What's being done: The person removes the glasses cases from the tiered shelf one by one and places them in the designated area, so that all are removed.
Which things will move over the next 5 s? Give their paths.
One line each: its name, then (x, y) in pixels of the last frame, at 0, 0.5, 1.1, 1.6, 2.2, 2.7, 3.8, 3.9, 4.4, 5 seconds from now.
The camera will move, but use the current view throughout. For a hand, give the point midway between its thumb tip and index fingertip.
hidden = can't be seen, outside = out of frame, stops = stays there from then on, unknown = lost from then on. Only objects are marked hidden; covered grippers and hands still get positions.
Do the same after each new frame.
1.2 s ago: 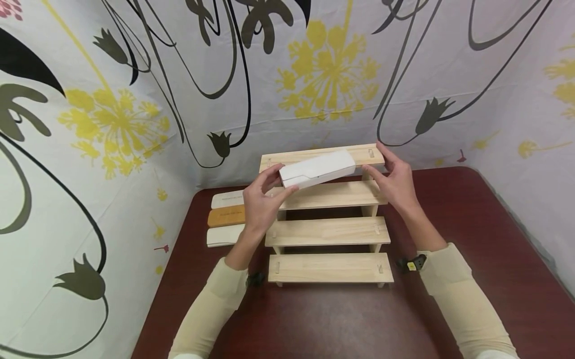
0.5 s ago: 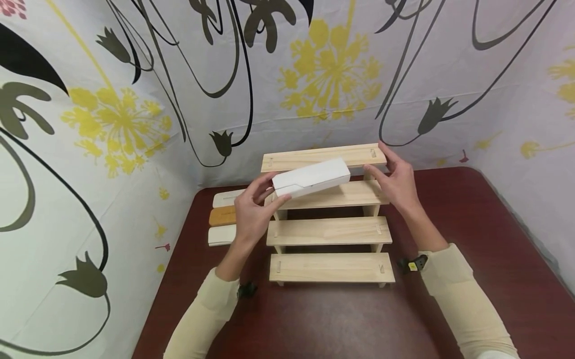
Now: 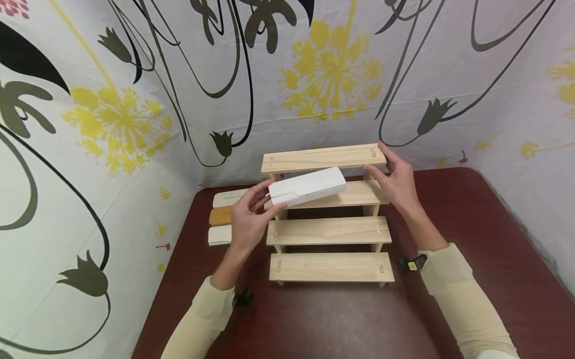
white rectangular glasses case: (307, 187) (301, 198) (299, 217) (298, 231) (285, 244) (277, 249) (258, 263) (256, 264) (250, 267) (242, 270)
left hand: (283, 193) (276, 204) (274, 221) (274, 235) (263, 246) (255, 253) (236, 268) (235, 269) (228, 273) (221, 276)

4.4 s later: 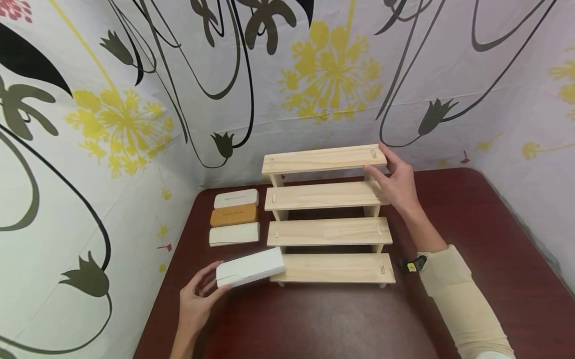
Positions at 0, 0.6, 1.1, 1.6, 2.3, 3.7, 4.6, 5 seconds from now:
white rectangular glasses case: (251, 268) (242, 271) (236, 268) (236, 265) (236, 262) (235, 254) stops
left hand: (229, 274) (222, 276) (216, 274) (217, 269) (218, 264) (220, 259) (222, 254) (221, 253)

